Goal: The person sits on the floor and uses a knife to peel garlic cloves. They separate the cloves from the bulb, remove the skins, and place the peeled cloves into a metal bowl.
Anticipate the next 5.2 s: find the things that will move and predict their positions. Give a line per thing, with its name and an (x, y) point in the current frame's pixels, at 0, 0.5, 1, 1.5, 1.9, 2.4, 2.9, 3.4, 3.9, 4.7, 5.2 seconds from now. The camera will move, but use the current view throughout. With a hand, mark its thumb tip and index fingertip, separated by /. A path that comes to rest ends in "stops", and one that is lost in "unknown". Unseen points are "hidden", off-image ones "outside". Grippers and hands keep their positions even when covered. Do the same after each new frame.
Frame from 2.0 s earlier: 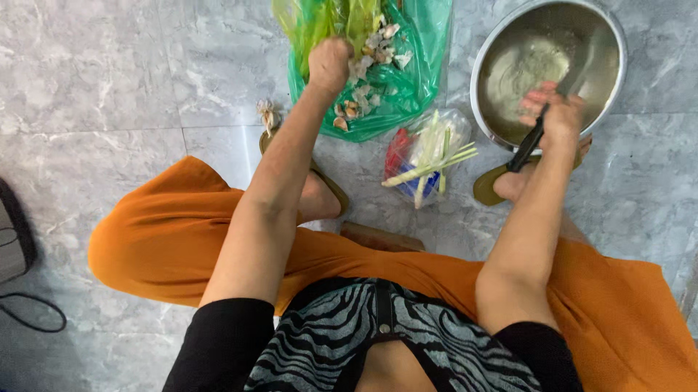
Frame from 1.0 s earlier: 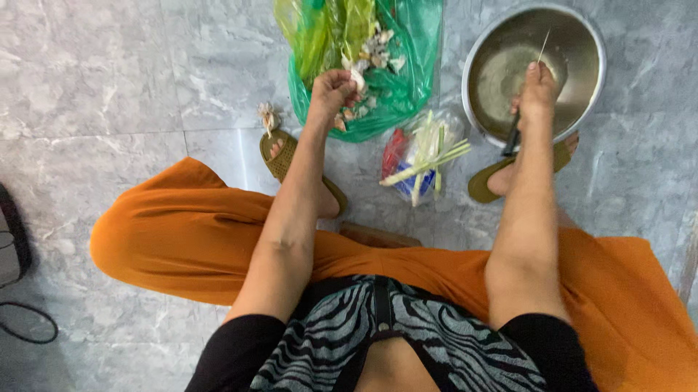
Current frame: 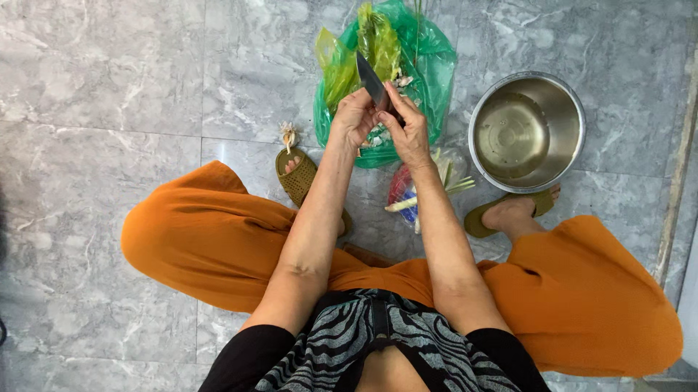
black-handled knife: (383, 101) (408, 113) (396, 126) (389, 118) (399, 112) (413, 106) (399, 116) (397, 116) (403, 109) (412, 128) (395, 115)
plump garlic clove: (388, 91) (392, 94) (380, 82) (377, 84) (383, 89) (376, 89) (384, 91) (382, 92) (367, 78) (487, 135) (487, 135)
left hand: (373, 88)/(379, 90) (382, 89)/(395, 76) (370, 81)/(381, 72) (372, 85)/(380, 75) (374, 87)/(384, 77) (369, 86)/(375, 77) (381, 92)/(384, 82) (382, 94)/(382, 84) (363, 83)/(365, 69) (464, 134)/(480, 121) (371, 99)/(375, 87)
right hand: (378, 114)/(387, 81) (411, 95)/(401, 88) (392, 105)/(388, 78) (387, 107)/(387, 82) (405, 101)/(389, 104) (422, 97)/(414, 99) (401, 107)/(398, 84) (398, 104)/(389, 96) (415, 97)/(403, 104) (418, 121)/(409, 123) (406, 102)/(388, 110)

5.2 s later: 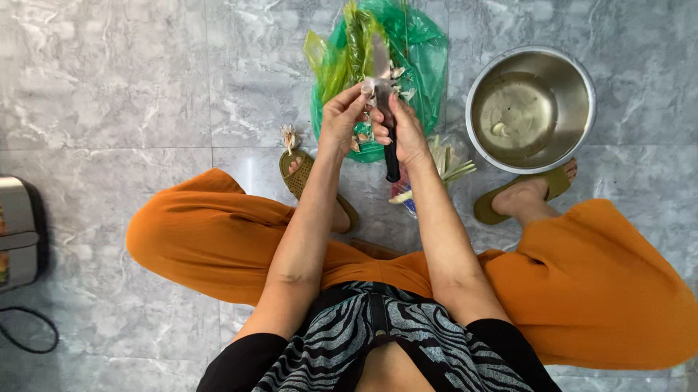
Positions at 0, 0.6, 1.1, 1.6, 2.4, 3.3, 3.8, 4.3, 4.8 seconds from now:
black-handled knife: (386, 109) (382, 120) (378, 106) (386, 103) (377, 107) (378, 106) (386, 123) (365, 111) (371, 110)
thin garlic clove: (368, 87) (362, 84) (364, 85) (341, 81) (360, 88) (360, 84) (352, 84) (356, 86) (361, 90)
left hand: (363, 96)/(367, 83) (362, 88)/(363, 73) (360, 89)/(360, 73) (339, 81)/(346, 75) (359, 91)/(358, 86) (358, 88)/(361, 77) (352, 87)/(357, 75) (351, 86)/(355, 76) (356, 90)/(358, 80)
right hand: (396, 95)/(379, 105) (369, 103)/(368, 77) (391, 94)/(371, 98) (393, 93)/(384, 100) (384, 97)/(370, 100) (395, 93)/(375, 101) (379, 102)/(385, 71) (356, 126)/(361, 82) (360, 123)/(362, 86)

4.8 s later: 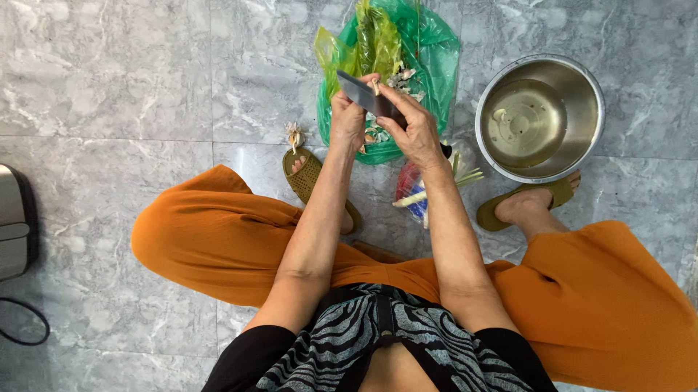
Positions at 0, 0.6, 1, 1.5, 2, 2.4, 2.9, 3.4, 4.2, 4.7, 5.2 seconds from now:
black-handled knife: (387, 109) (388, 102) (403, 107) (429, 115) (436, 111) (403, 124) (402, 117) (392, 97) (378, 111) (368, 126) (371, 116)
pinkish garlic clove: hidden hidden hidden hidden hidden (385, 105) (382, 100) (381, 92) (364, 83) (355, 85) (357, 88)
left hand: (370, 88)/(373, 77) (379, 97)/(384, 87) (377, 97)/(385, 86) (366, 135)/(367, 131) (375, 139)/(367, 133) (389, 113)/(379, 104) (389, 110)/(380, 95) (382, 93)/(376, 90) (355, 88)/(364, 80) (345, 85)/(363, 78) (358, 85)/(365, 80)
right hand: (375, 121)/(380, 83) (384, 107)/(385, 83) (409, 97)/(397, 83) (431, 104)/(431, 83) (441, 102)/(433, 91) (406, 111)/(395, 101) (407, 108)/(395, 96) (395, 102)/(392, 79) (377, 121)/(376, 84) (363, 139)/(366, 89) (366, 129)/(369, 88)

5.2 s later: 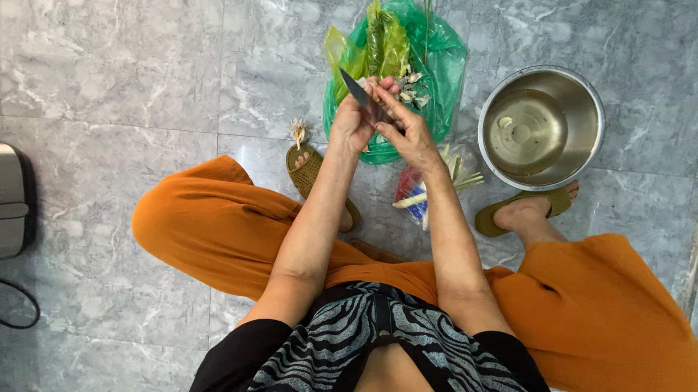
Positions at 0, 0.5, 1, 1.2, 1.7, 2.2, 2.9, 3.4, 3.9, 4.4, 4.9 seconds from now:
black-handled knife: (380, 114) (392, 113) (414, 128) (423, 127) (405, 134) (393, 115) (414, 101) (408, 130) (398, 115) (407, 126) (407, 116)
pinkish garlic clove: (366, 86) (380, 89) (395, 99) (400, 112) (384, 99) (385, 102) (387, 105) (380, 96) (386, 97) stops
left hand: (368, 83)/(375, 78) (375, 85)/(387, 85) (388, 96)/(395, 95) (393, 103)/(399, 101) (378, 98)/(380, 90) (378, 99)/(382, 90) (385, 102)/(390, 94) (373, 95)/(374, 88) (383, 99)/(382, 89) (387, 102)/(385, 90) (385, 95)/(391, 94)
right hand: (374, 127)/(379, 86) (381, 126)/(386, 92) (404, 111)/(400, 95) (418, 104)/(417, 89) (397, 118)/(397, 92) (386, 125)/(388, 97) (414, 109)/(414, 88) (399, 115)/(401, 87) (391, 115)/(396, 87) (406, 108)/(399, 92) (415, 107)/(406, 114)

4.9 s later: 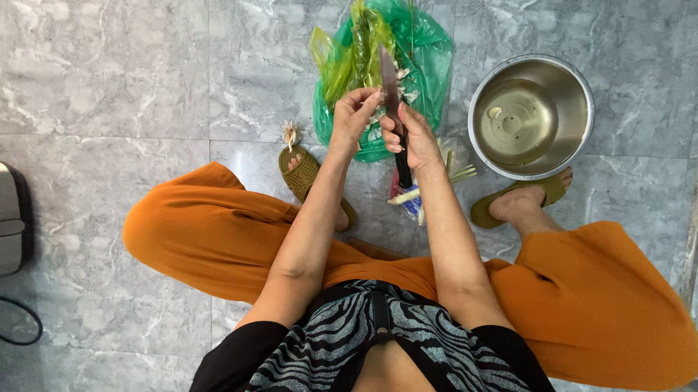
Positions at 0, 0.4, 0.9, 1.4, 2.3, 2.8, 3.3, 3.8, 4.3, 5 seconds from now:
black-handled knife: (396, 115) (417, 105) (399, 115) (405, 120) (426, 129) (399, 129) (393, 136) (374, 117) (372, 114) (407, 119)
pinkish garlic clove: (380, 96) (374, 97) (374, 96) (386, 100) (515, 148) stops
tan garlic clove: hidden hidden hidden hidden (363, 151) (355, 135) (364, 121) (368, 99) (363, 93) (377, 104)
left hand: (374, 95)/(380, 93) (363, 91)/(373, 89) (365, 95)/(372, 90) (377, 101)/(382, 95) (359, 118)/(358, 114) (360, 136)/(349, 135) (364, 119)/(360, 123) (362, 94)/(365, 90) (361, 91)/(363, 86) (375, 99)/(381, 96)
right hand: (404, 105)/(395, 113) (427, 96)/(417, 101) (405, 105)/(393, 92) (408, 111)/(398, 109) (433, 120)/(423, 112) (404, 121)/(400, 108) (392, 124)/(385, 117) (369, 131)/(374, 93) (366, 127)/(369, 94) (407, 99)/(404, 84)

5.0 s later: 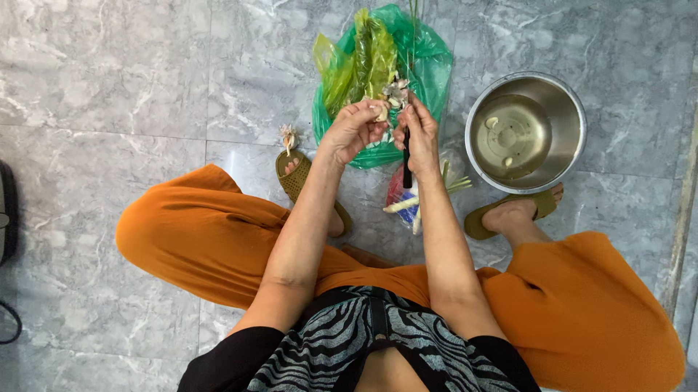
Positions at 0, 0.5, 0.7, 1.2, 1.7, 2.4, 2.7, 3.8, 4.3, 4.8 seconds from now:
black-handled knife: (407, 128) (387, 134) (376, 117) (389, 132) (404, 130) (376, 121) (379, 119) (395, 123) (402, 115) (382, 163)
tan garlic clove: (380, 112) (371, 99) (373, 98) (371, 102) (372, 114) (365, 98) (371, 98) (377, 102) (359, 120) (409, 128)
left hand: (376, 107)/(383, 105) (365, 100)/(367, 89) (363, 100)/(364, 91) (367, 103)/(371, 95) (370, 109)/(378, 101) (359, 100)/(360, 92) (364, 102)/(364, 92) (367, 103)/(372, 96) (351, 97)/(370, 97) (405, 113)/(412, 110)
right hand: (408, 109)/(405, 94) (379, 121)/(382, 92) (373, 126)/(380, 94) (385, 120)/(385, 98) (401, 114)/(398, 97) (373, 127)/(392, 91) (375, 123)/(382, 94) (409, 110)/(385, 117) (416, 108)/(403, 117) (380, 136)/(380, 130)

